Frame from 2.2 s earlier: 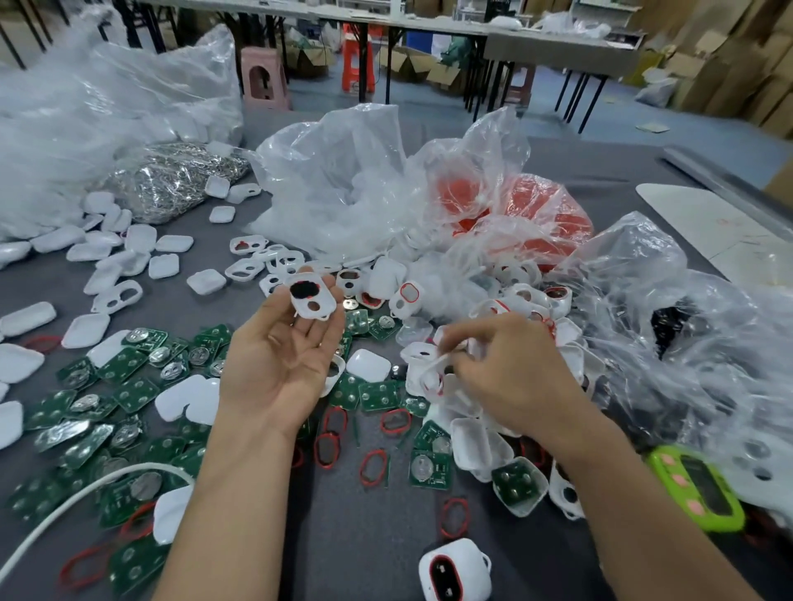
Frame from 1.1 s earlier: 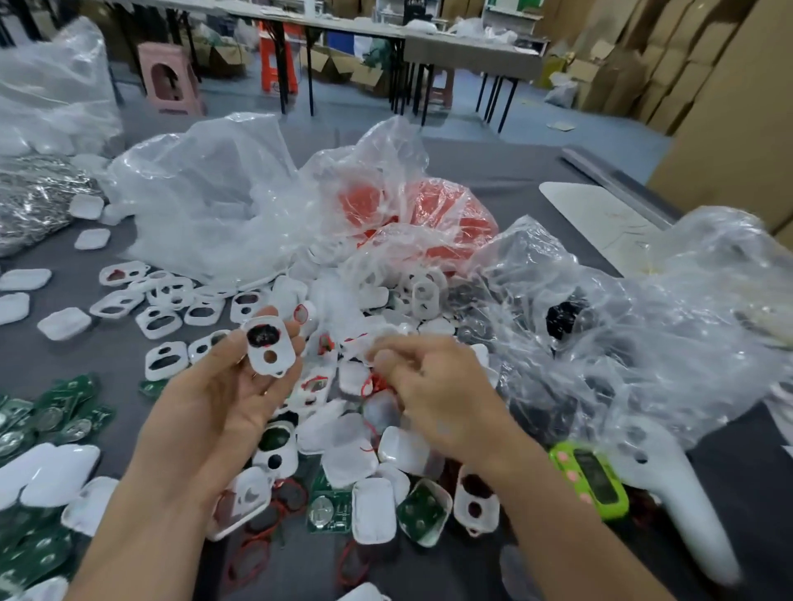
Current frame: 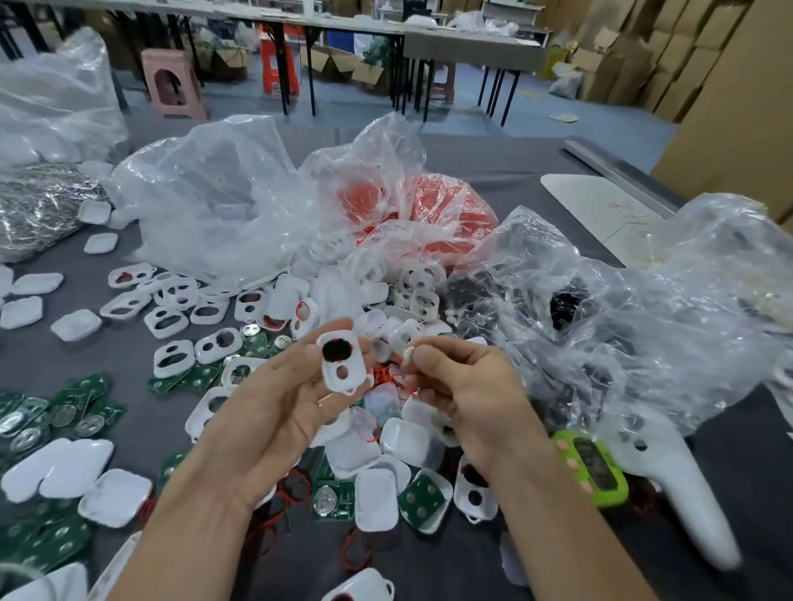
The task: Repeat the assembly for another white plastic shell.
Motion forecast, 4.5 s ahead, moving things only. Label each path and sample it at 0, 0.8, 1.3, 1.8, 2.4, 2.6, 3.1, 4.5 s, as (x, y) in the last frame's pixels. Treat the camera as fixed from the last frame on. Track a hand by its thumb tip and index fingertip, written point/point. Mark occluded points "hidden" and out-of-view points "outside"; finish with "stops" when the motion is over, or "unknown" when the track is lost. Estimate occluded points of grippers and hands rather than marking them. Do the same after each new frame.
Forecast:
white front shell with black window: (341, 362) (376, 377) (378, 379) (380, 383) (380, 380) (389, 368) (378, 371) (360, 373)
left hand: (329, 343)/(353, 326) (369, 386)/(378, 342) (383, 415)/(376, 359) (388, 417)/(379, 372) (383, 415)/(375, 365) (404, 408)/(393, 336) (371, 364)/(391, 328) (370, 414)/(355, 349)
right hand: (405, 355)/(403, 349) (398, 374)/(398, 369) (389, 368)/(392, 360) (394, 366)/(397, 378) (385, 369)/(392, 370) (393, 368)/(396, 369) (378, 374)/(375, 390) (393, 368)/(403, 371)

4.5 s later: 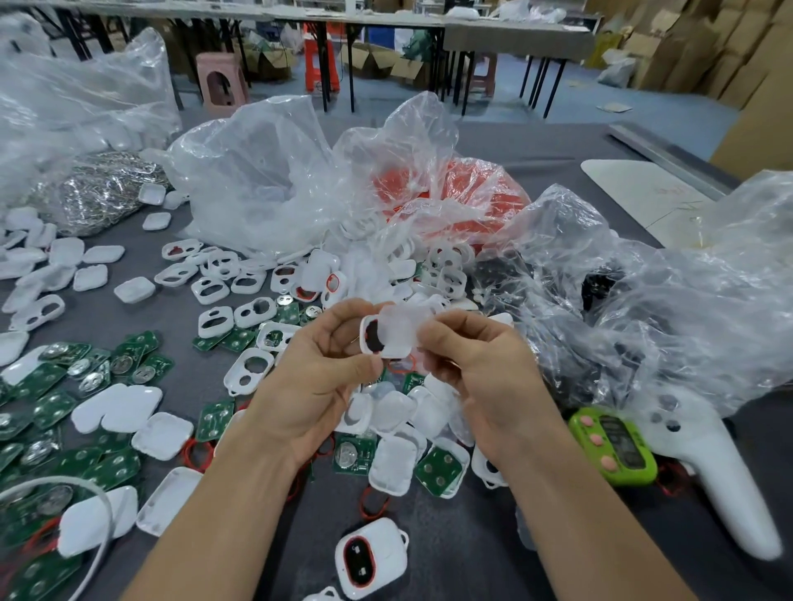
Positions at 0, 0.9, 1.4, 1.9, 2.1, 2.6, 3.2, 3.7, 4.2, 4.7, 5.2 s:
white front shell with black window: (382, 336) (395, 339) (393, 342) (394, 341) (396, 343) (394, 343) (400, 329) (372, 323) (383, 333) (403, 360) (408, 368)
translucent silicone pad: (403, 328) (394, 338) (392, 341) (392, 340) (394, 342) (393, 339) (398, 326) (371, 320) (382, 331) (402, 352) hidden
green circuit board with coin cell: (440, 470) (440, 470) (440, 470) (440, 470) (440, 470) (440, 470) (440, 470) (440, 470) (445, 409) (428, 349) (417, 360)
left hand: (389, 375)/(378, 313) (394, 372)/(395, 318) (403, 372)/(400, 319) (399, 371)/(397, 317) (399, 374)/(401, 319) (393, 342)/(395, 313) (396, 338)/(410, 300) (359, 320)/(381, 290) (371, 326)/(391, 299) (398, 350)/(427, 325) (402, 351)/(432, 325)
right hand: (413, 333)/(423, 334) (409, 333)/(414, 345) (405, 332)/(411, 348) (405, 330)/(410, 348) (395, 336)/(419, 353) (396, 334)/(403, 353) (400, 338)/(398, 354) (415, 413)/(431, 417) (459, 402)/(443, 388) (441, 347)/(440, 339) (429, 347)/(424, 344)

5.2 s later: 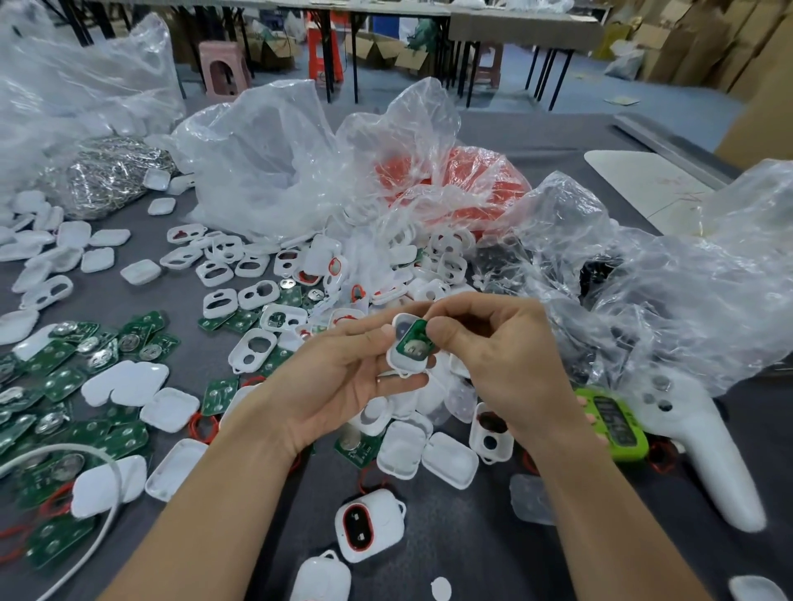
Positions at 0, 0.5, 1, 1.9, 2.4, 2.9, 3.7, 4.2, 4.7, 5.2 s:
white front shell with black window: (408, 346) (407, 348) (408, 348) (418, 348) (417, 350) (394, 342) (381, 330) (392, 337) (398, 333) (390, 334)
green circuit board with coin cell: (416, 341) (410, 345) (410, 344) (418, 345) (417, 348) (394, 341) (380, 329) (392, 334) (397, 332) (390, 331)
white plastic back cover: hidden hidden hidden hidden hidden (491, 319) (465, 307) (433, 324) (425, 327) hidden
left hand: (402, 328)/(431, 305) (403, 328)/(433, 310) (401, 328)/(433, 311) (412, 337)/(437, 314) (415, 347)/(438, 317) (395, 343)/(415, 317) (378, 332)/(392, 309) (394, 335)/(410, 309) (400, 333)/(414, 305) (393, 335)/(409, 306)
right hand: (428, 326)/(423, 322) (416, 327)/(413, 317) (415, 323)/(417, 314) (430, 327)/(430, 320) (431, 327)/(432, 316) (504, 297)/(488, 290) (479, 306)/(485, 303) (431, 342)/(449, 322) (423, 350)/(430, 320) (485, 371)/(423, 340)

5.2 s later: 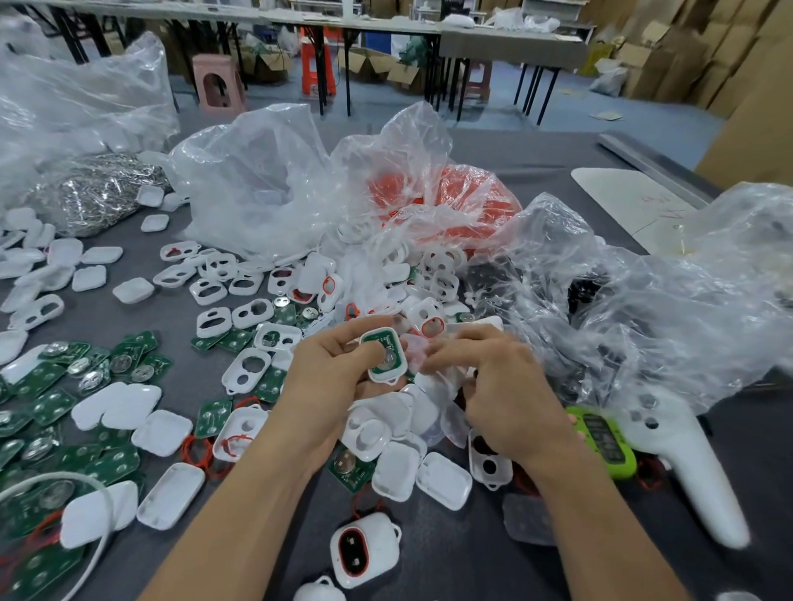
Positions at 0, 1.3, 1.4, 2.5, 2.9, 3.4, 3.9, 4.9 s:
white front shell with black window: (383, 354) (380, 349) (379, 347) (390, 359) (405, 346) (401, 348) (399, 357) (406, 354)
white plastic back cover: hidden (402, 344) (396, 344) (391, 358) (407, 342) (401, 345) (399, 353) hidden
left hand: (386, 356)/(402, 327) (370, 339)/(398, 322) (364, 335)/(397, 324) (380, 344)/(404, 328) (403, 348)/(407, 319) (390, 348)/(402, 318) (409, 354)/(412, 329) (388, 346)/(405, 329)
right hand: (477, 390)/(416, 360) (372, 360)/(402, 340) (362, 359)/(396, 331) (392, 365)/(395, 341) (408, 353)/(410, 334) (408, 351)/(401, 332) (409, 361)/(413, 335) (411, 351)/(396, 344)

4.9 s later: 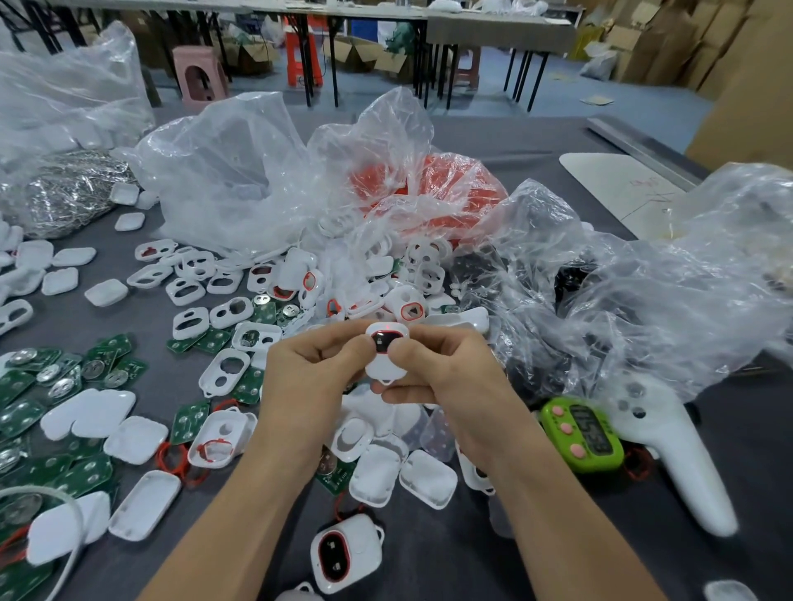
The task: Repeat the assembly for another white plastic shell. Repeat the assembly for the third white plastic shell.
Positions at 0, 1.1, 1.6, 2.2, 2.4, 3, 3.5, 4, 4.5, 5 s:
white front shell with black window: (387, 351) (392, 356) (402, 336) (385, 350) (387, 351) (391, 344) (390, 352) (409, 555) (405, 564) (405, 564)
left hand: (368, 343)/(384, 324) (390, 347)/(399, 326) (391, 352)/(386, 330) (388, 361)/(366, 385) (387, 364)/(364, 389) (388, 357)/(394, 356) (392, 364)/(384, 370) (316, 344)/(338, 332) (387, 449)/(418, 402) (401, 363)/(398, 310)
right hand: (392, 347)/(376, 341) (391, 384)/(375, 353) (404, 354)/(401, 327) (402, 355)/(389, 353) (401, 355)/(391, 353) (402, 348)/(396, 343) (403, 354)/(394, 346) (402, 536)/(401, 537) (426, 474)/(415, 427) (438, 370)/(444, 324)

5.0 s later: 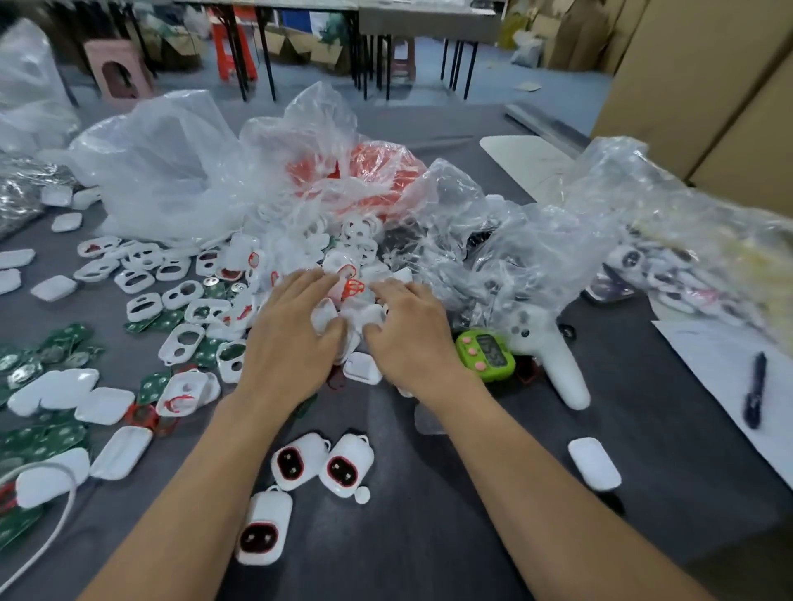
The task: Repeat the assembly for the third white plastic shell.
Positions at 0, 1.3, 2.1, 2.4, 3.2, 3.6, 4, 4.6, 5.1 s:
white shell holding a green circuit board: hidden hidden (331, 351) (331, 351) (336, 313) (334, 298) (332, 305) (326, 293) (312, 337)
translucent silicone pad: hidden hidden hidden (331, 348) (337, 310) (340, 305) (343, 306) (340, 292) (350, 292)
left hand: (338, 318)/(332, 274) (269, 275)/(285, 277) (264, 335)/(288, 267) (282, 301)/(289, 253) (302, 305)/(323, 276) (335, 319)/(333, 281) (337, 322)/(338, 282) (340, 309)/(337, 257) (332, 297)/(331, 271)
right hand: (369, 320)/(372, 284) (360, 256)/(367, 295) (337, 324)/(320, 297) (363, 274)/(367, 260) (349, 302)/(343, 304) (342, 295)/(339, 292) (343, 298)/(341, 296) (351, 289)/(348, 287) (357, 289)/(357, 282)

